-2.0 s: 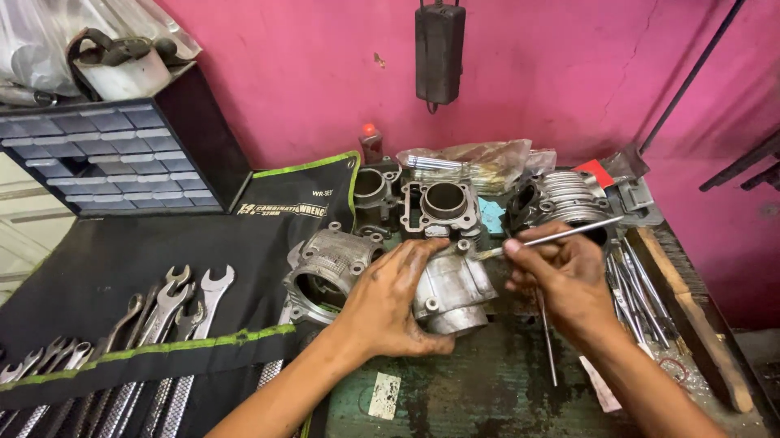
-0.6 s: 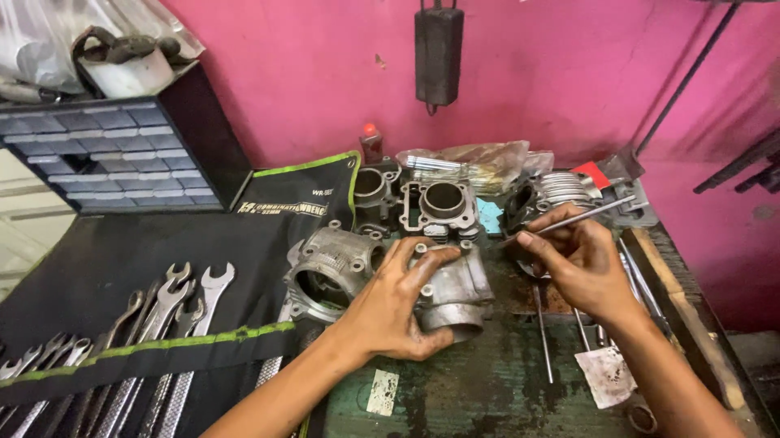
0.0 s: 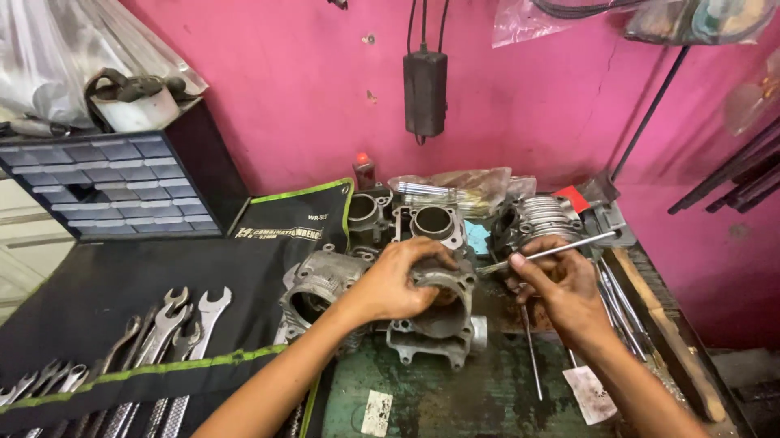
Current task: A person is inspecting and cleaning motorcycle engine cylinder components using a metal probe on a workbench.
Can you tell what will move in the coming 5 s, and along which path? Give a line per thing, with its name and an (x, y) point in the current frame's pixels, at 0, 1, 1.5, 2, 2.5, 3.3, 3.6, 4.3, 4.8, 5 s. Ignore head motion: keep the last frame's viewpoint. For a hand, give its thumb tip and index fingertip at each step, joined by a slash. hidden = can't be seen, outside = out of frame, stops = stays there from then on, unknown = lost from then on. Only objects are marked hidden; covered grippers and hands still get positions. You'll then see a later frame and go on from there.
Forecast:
thin silver brush-tipped probe: (551, 251) (555, 262) (552, 261) (549, 261) (546, 261) (545, 262) (550, 260) (544, 262) (544, 262) (552, 268)
left hand: (436, 292)/(450, 265) (431, 279)/(452, 265) stops

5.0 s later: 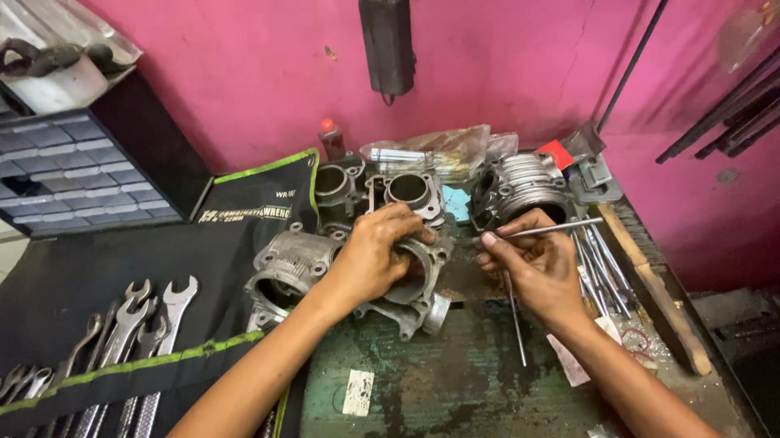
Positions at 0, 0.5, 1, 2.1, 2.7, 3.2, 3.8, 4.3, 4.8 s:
thin silver brush-tipped probe: (533, 232) (530, 233) (530, 259) (524, 263) (513, 270) (513, 272) (516, 278) (518, 282) (520, 271)
right hand: (487, 237)/(500, 230) (485, 243)/(500, 234) (473, 266)/(492, 260) (466, 269)/(487, 262) (461, 284)/(475, 276) (461, 290)/(478, 278) (467, 292)/(479, 281) (472, 294)/(481, 287) (475, 288)/(474, 268)

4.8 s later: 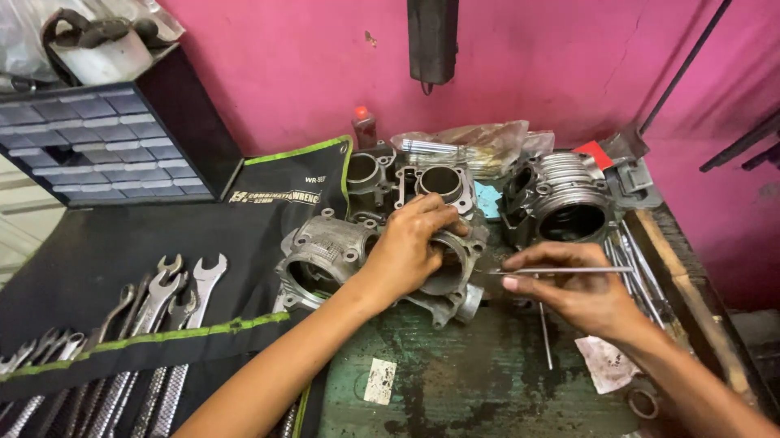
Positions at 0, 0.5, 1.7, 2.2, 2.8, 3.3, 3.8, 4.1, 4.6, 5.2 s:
thin silver brush-tipped probe: (555, 271) (540, 275) (536, 276) (542, 276) (558, 276) (549, 303) (537, 317) (546, 306) (541, 288) (551, 283)
right hand: (506, 286)/(506, 266) (500, 295)/(500, 282) (501, 301)/(495, 295) (512, 288)/(506, 280) (509, 295)/(504, 291) (500, 304)/(494, 299) (491, 328)/(483, 322) (503, 315)/(490, 308) (502, 306)/(494, 298) (519, 290)/(514, 285)

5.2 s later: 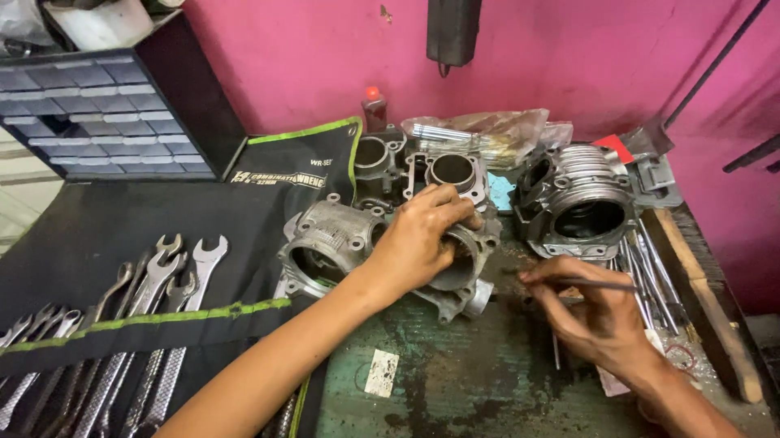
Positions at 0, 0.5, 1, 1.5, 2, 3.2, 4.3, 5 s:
silver engine cylinder block with side port: (453, 265) (454, 266) (454, 265) (453, 264) (459, 260) (445, 297) (447, 292) (453, 274)
thin silver brush-tipped probe: (567, 282) (564, 280) (560, 281) (552, 295) (579, 280) (619, 282) (580, 293) (602, 278)
left hand: (440, 244)/(470, 222) (441, 244)/(471, 227) (441, 244)/(470, 222) (459, 247)/(474, 219) (468, 322)/(488, 210) (477, 293)/(487, 225) (421, 335)/(443, 266) (430, 321)/(451, 230)
right hand: (531, 288)/(527, 282) (533, 288)/(524, 276) (528, 286)/(521, 278) (516, 310)/(503, 300) (531, 287)/(526, 282) (559, 267)/(554, 252) (525, 288)/(517, 266) (541, 271)/(532, 255)

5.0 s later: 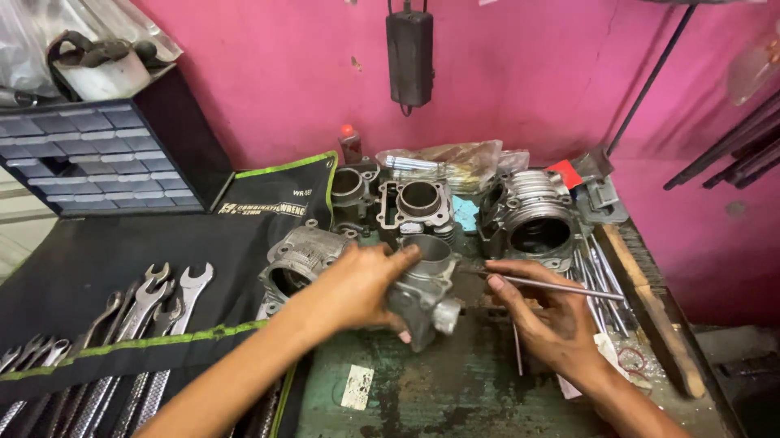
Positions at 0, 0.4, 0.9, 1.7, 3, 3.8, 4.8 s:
silver engine cylinder block with side port: (420, 290) (422, 273) (427, 271) (417, 270) stops
thin silver brush-tipped probe: (545, 285) (565, 264) (557, 244) (532, 218) (531, 225) (527, 232) (528, 277)
left hand: (401, 334)/(417, 249) (416, 299)/(441, 236) (425, 231)/(413, 238) (410, 228)/(395, 218) stops
right hand: (493, 281)/(486, 267) (513, 270)/(517, 261) (513, 257)/(522, 235) (489, 252)/(498, 210) (486, 258)/(497, 219) (491, 253)/(504, 219) (474, 286)/(478, 277)

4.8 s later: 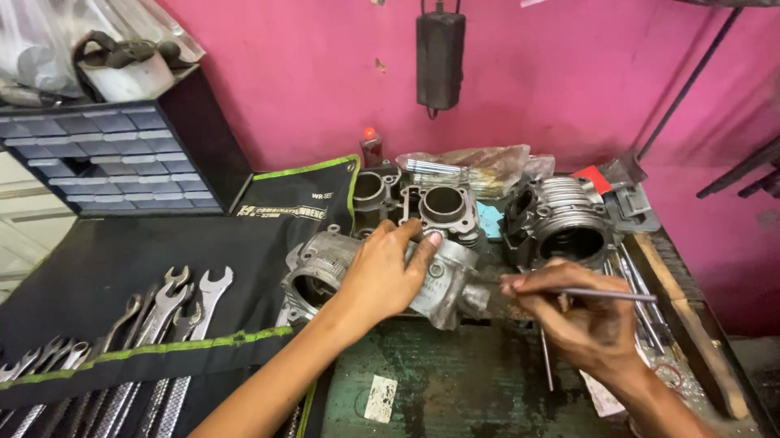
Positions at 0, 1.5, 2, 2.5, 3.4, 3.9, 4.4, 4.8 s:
thin silver brush-tipped probe: (568, 291) (565, 266) (569, 257) (568, 214) (561, 224) (544, 240) (540, 248) (542, 239)
left hand: (436, 237)/(421, 225) (438, 242)/(418, 216) (409, 308)/(443, 245) (430, 291)/(450, 246) (405, 275)/(434, 257) stops
right hand: (508, 298)/(514, 290) (515, 280)/(522, 267) (516, 273)/(525, 252) (519, 242)/(541, 193) (512, 259)/(527, 221) (500, 267)/(511, 231) (501, 271)/(506, 230) (513, 247)/(520, 221)

